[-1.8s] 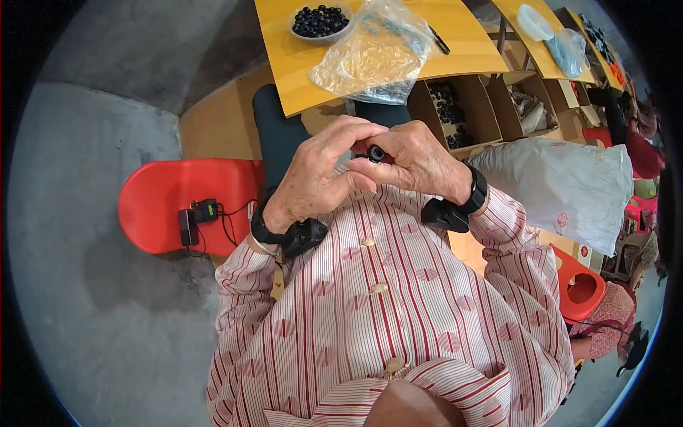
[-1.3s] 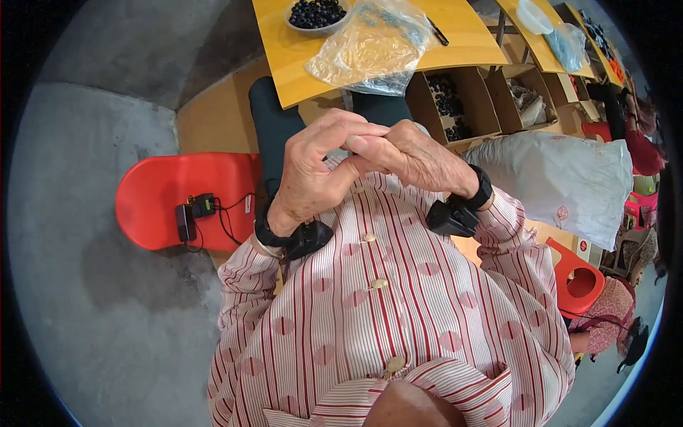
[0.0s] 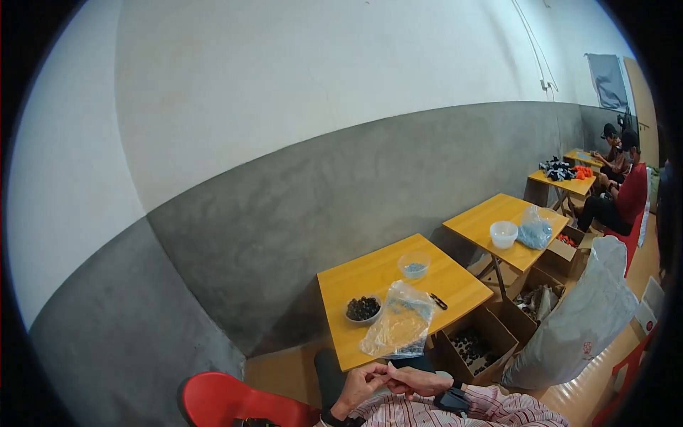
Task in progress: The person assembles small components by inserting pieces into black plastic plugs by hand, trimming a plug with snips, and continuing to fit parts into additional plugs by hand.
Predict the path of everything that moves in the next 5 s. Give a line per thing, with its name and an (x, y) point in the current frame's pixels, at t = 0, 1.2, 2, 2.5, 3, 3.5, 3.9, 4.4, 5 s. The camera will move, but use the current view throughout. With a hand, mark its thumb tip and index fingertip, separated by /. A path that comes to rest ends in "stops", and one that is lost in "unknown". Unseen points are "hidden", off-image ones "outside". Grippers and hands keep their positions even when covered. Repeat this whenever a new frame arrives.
black plastic plug with insert: hidden (366, 336) (377, 355) (377, 356) (379, 357) (380, 359) (380, 362) (379, 368) (378, 370)
left hand: (388, 376)/(390, 371) (368, 339)/(368, 335) (371, 352)/(379, 355) (365, 351)/(372, 354) (369, 356)/(376, 350) (371, 358)/(376, 352) (372, 360)/(376, 354) (374, 365)/(379, 361) (374, 363)/(380, 363)
right hand: (391, 364)/(386, 388) (373, 331)/(385, 355) (380, 350)/(376, 347) (382, 350)/(378, 348) (386, 355)/(382, 352) (384, 359)/(384, 357) (384, 361)/(385, 364) (383, 368)/(384, 367) (385, 370)/(386, 363)

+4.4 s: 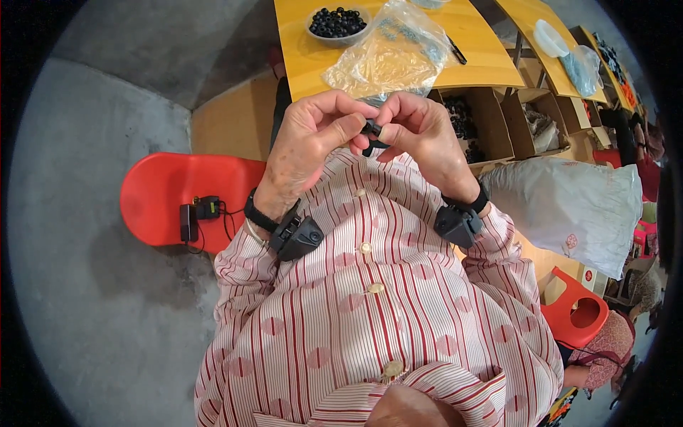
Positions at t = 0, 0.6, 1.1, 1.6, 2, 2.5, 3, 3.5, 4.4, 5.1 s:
black plastic plug with insert: (371, 129) (365, 130) (366, 128) (370, 124) (366, 125) (366, 132) (367, 138) (367, 145) (367, 158) (375, 169)
left hand: (362, 122)/(372, 115) (362, 115)/(371, 117) (365, 115)/(357, 107) (364, 117)/(363, 112) (368, 126)/(364, 110) (367, 133)/(369, 120) (372, 145)/(366, 125) (376, 160)/(371, 138) (364, 171)/(371, 149) (363, 173)/(377, 147)
right hand: (377, 130)/(379, 128) (377, 132)/(381, 119) (379, 139)/(367, 115) (379, 139)/(373, 114) (376, 139)/(369, 116) (378, 145)/(377, 126) (368, 173)/(379, 133) (368, 189)/(380, 146) (361, 185)/(384, 168) (363, 187)/(379, 170)

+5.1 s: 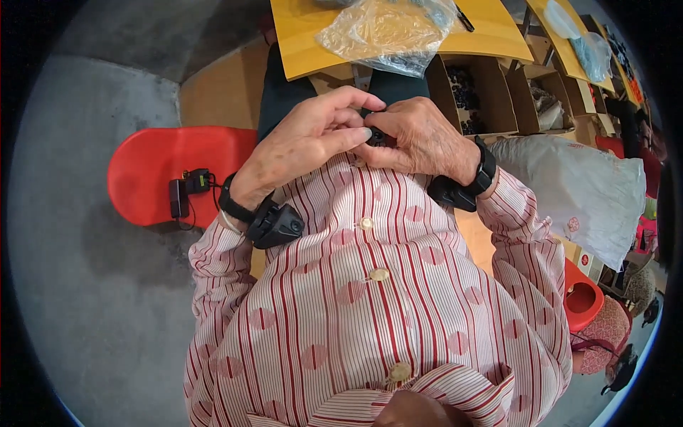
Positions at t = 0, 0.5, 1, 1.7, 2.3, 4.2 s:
black plastic plug with insert: (376, 136) (375, 142) (376, 143) (369, 134) (360, 113) (402, 89)
left hand: (362, 140)/(377, 111) (360, 170)/(388, 119) (356, 163)/(380, 124) (362, 128)/(369, 107) (354, 109)/(370, 99) (354, 99)/(360, 95)
right hand: (362, 155)/(379, 136) (363, 162)/(371, 141) (356, 162)/(373, 140) (357, 153)/(383, 132) (364, 145)/(384, 113) (408, 100)/(418, 80)

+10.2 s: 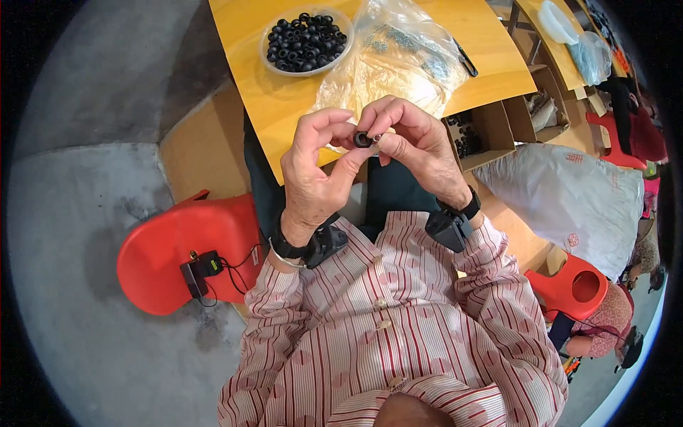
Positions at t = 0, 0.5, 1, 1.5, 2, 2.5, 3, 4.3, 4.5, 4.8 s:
black plastic plug: (362, 140) (362, 163) (367, 210) (354, 248) (366, 250) (379, 242) (375, 237) (331, 111) (331, 117) (336, 123)
small metal spring: (377, 138) (396, 153) (392, 203) (386, 237) (389, 242) (395, 254) (379, 233) hidden hidden hidden
left hand: (370, 145)/(354, 126) (362, 172)/(361, 149) (368, 222)/(363, 193) (350, 273)/(351, 218) (373, 260)/(359, 235) (386, 252)/(370, 231) (382, 251)/(370, 225) (335, 118)/(326, 108) (336, 123)/(327, 113) (341, 130)/(331, 119)
right hand: (378, 139)/(375, 134) (400, 155)/(391, 147) (411, 198)/(406, 186) (395, 239)/(400, 225) (400, 246)/(411, 232) (403, 255)/(413, 247) (398, 257)/(398, 242) (346, 47)/(349, 42) (345, 36)/(343, 31) (320, 31)/(310, 30)

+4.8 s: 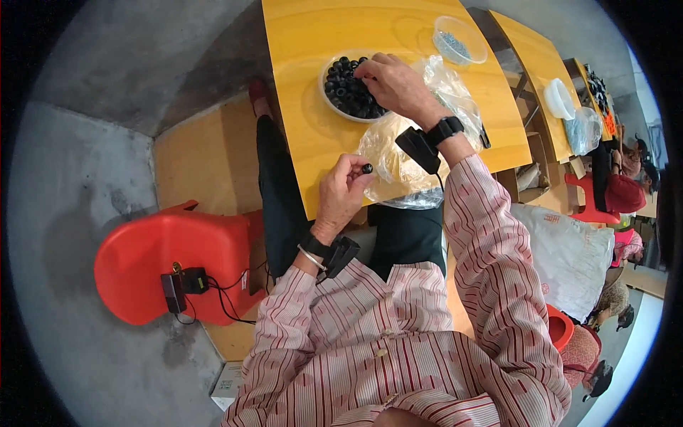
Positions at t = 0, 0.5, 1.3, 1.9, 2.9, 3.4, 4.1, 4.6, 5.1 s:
black plastic plug: (366, 169) (368, 169) (370, 181) (427, 260) (444, 285) (442, 283) (434, 283) (432, 285) (427, 286)
small metal spring: hidden hidden (370, 180) (429, 259) hidden hidden hidden hidden hidden
black plastic plunger insert: hidden hidden (415, 154) (468, 247) (462, 284) (457, 280) (447, 288) (445, 286) (442, 290)
left hand: (370, 176)/(362, 164) (370, 178)/(362, 165) (377, 193)/(369, 176) (429, 274)/(425, 252) (444, 300)/(448, 263) (441, 298)/(445, 268) (435, 292)/(438, 273) (434, 296)/(435, 276) (429, 295)/(428, 276)
right hand: (371, 78)/(362, 74) (352, 79)/(345, 71) (426, 160)/(402, 144) (474, 253)/(460, 235) (469, 282)/(462, 278) (460, 280)/(456, 273) (447, 292)/(451, 283) (442, 288)/(446, 285) (439, 293)/(447, 290)

